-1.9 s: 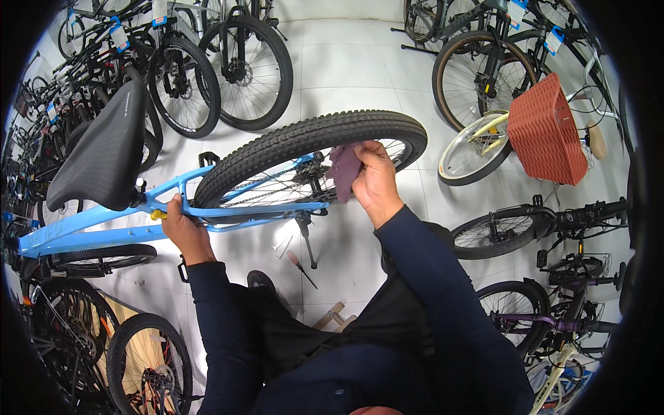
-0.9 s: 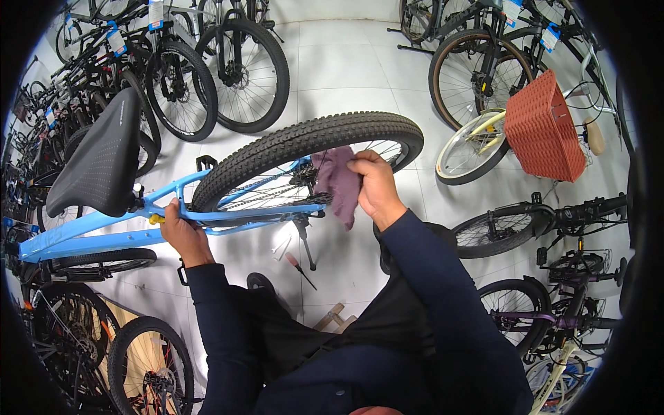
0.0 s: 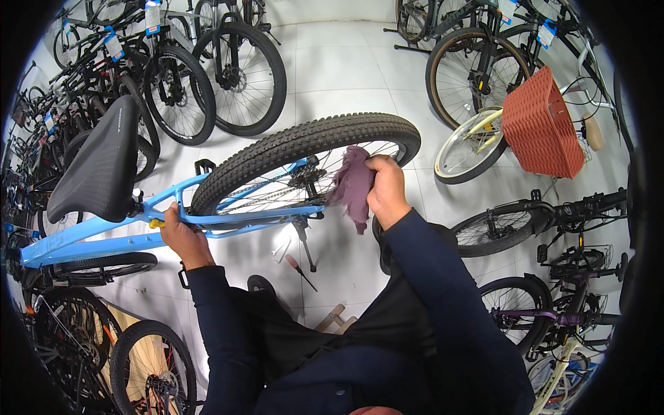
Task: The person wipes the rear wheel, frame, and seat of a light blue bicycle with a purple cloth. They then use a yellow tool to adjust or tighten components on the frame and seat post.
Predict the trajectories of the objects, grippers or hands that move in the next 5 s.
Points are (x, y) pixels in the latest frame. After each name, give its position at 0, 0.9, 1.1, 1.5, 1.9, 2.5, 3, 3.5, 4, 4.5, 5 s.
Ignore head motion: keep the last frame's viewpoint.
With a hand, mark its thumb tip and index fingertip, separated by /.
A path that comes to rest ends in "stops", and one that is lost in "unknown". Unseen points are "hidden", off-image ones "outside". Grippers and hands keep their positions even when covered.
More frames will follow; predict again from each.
purple cloth: (353, 185) (352, 184) (343, 168) (359, 185) (348, 172) (360, 165) (345, 186) (345, 178) (353, 168) (326, 193) (330, 178)
right hand: (367, 160)/(368, 155) (360, 157)/(362, 153) (358, 147)/(363, 143) (371, 158)/(369, 154) (365, 150)/(370, 145) (379, 144)/(384, 140) (362, 161)/(363, 159) (358, 161)/(359, 155) (372, 149)/(377, 142) (338, 178)/(337, 173) (347, 159)/(351, 152)

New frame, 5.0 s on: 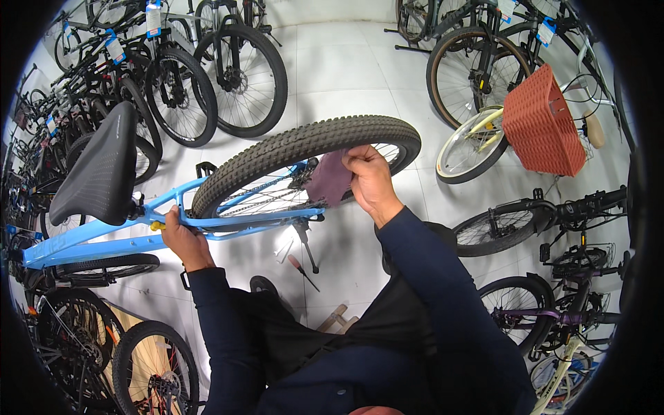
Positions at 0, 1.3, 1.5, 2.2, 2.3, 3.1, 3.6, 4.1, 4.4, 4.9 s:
purple cloth: (330, 178) (354, 171) (328, 178) (314, 184) (322, 186) (299, 174) (425, 141) (197, 206) (208, 215) (390, 136)
yellow-handled tool: (157, 225) (159, 224) (158, 225) (159, 225) (160, 226) (167, 221) (169, 220) stops
left hand: (171, 208)/(177, 212) (173, 208)/(178, 211) (173, 208)/(178, 211) (174, 207)/(179, 211) (175, 207)/(180, 210) (185, 204)/(188, 205) (186, 203)/(189, 202) (194, 204)/(197, 205) (192, 201)/(197, 204) (189, 201)/(195, 202)
right hand: (347, 160)/(351, 153) (365, 152)/(366, 146) (348, 155)/(354, 149) (325, 169)/(328, 166) (329, 178)/(332, 175) (288, 126)/(297, 120) (430, 111)/(435, 116) (206, 204)/(207, 199) (205, 195)/(205, 194) (416, 136)/(422, 131)

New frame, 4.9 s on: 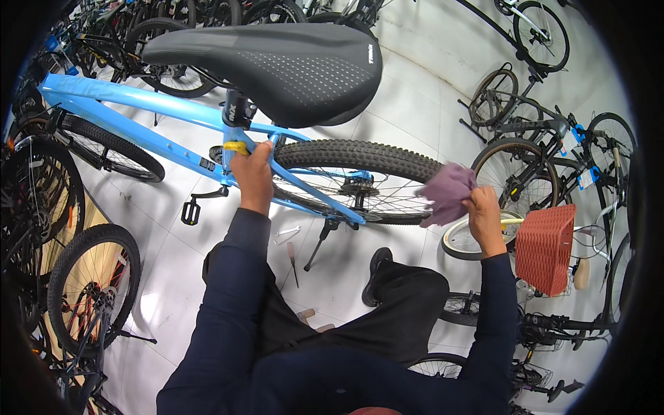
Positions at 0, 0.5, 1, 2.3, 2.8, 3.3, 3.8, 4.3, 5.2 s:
purple cloth: (447, 194) (462, 211) (344, 150) (456, 218) (397, 155) (382, 166) (464, 252) (436, 181) (342, 137)
right hand: (465, 205)/(471, 204) (476, 193)/(473, 196) (281, 172)/(285, 161) (478, 206)/(476, 205) (362, 166)/(368, 161) (421, 155)/(428, 156) (481, 238)/(480, 242) (383, 152)/(396, 151) (353, 141)/(360, 142)

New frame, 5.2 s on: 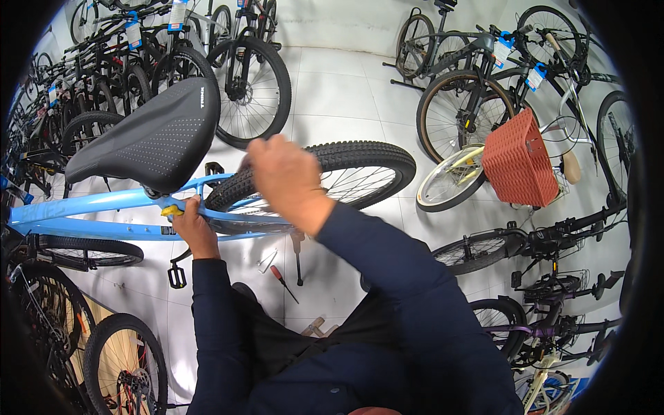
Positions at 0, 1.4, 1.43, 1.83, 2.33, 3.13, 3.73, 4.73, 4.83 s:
purple cloth: (247, 162) (237, 175) (236, 175) (250, 160) (435, 236) (315, 167) (338, 157) (226, 230) (268, 282)
yellow-handled tool: (171, 211) (172, 211) (172, 211) (173, 211) (173, 210) (171, 211) (169, 212) (231, 269) (218, 279)
light blue bicycle: (200, 198) (197, 197) (196, 198) (200, 198) (201, 198) (201, 200) (201, 200) (189, 209) (189, 209)
left hand: (192, 198)/(195, 200) (197, 199)/(201, 202) (200, 199)/(202, 203) (194, 198)/(197, 202) (194, 198)/(199, 200) (191, 198)/(198, 202) (189, 200)/(194, 204) (246, 259)/(252, 258) (236, 269)/(242, 264)
right hand: (258, 161)/(265, 159) (212, 201)/(216, 194) (210, 202)/(214, 195) (274, 166)/(284, 165) (437, 210)/(440, 214) (265, 178)/(267, 177) (369, 151)/(371, 152) (262, 236)/(253, 231) (251, 251)/(247, 246)

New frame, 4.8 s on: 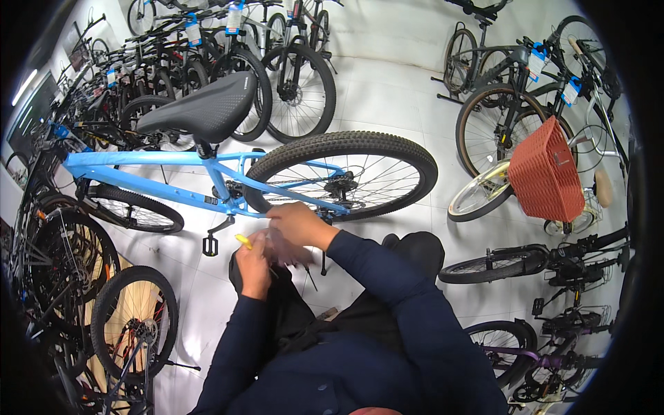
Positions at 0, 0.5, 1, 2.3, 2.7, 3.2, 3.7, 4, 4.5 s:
purple cloth: (285, 250) (327, 229) (340, 231) (348, 223) (345, 224) (343, 224) (356, 226) (336, 228) (329, 225)
yellow-handled tool: (243, 240) (283, 223) (302, 211) hidden hidden hidden hidden hidden hidden
left hand: (260, 234)/(267, 231) (304, 230)/(306, 225) (312, 207)/(317, 211) (220, 55)/(213, 59) (227, 51)/(219, 58) (226, 49)/(227, 45) (228, 49)/(220, 51) stops
right hand: (275, 220)/(273, 216) (335, 201)/(341, 197) (343, 221)/(341, 209) (352, 217)/(352, 216) (349, 219)/(350, 215) (348, 220)/(349, 215) (361, 219)/(362, 214) (344, 229)/(340, 229) (343, 223)/(336, 221)

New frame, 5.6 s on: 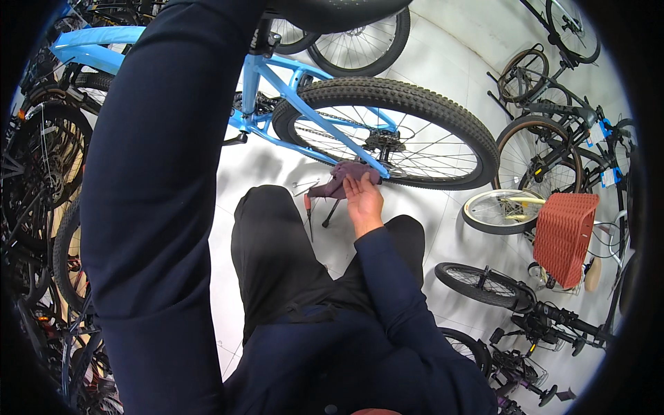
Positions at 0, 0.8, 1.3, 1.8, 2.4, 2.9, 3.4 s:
purple cloth: (345, 178) (337, 129) (368, 164) (347, 150) (340, 191) (227, 128) (249, 100)
yellow-handled tool: hidden hidden hidden hidden (320, 185) (218, 138) (241, 109)
left hand: outside outside outside outside (339, 198)/(333, 181) (232, 129)/(234, 133) (252, 111)/(253, 117)
right hand: (365, 172)/(361, 169) (332, 142)/(337, 132) (374, 172)/(375, 166) (356, 157)/(359, 148) (350, 202)/(349, 190) outside outside

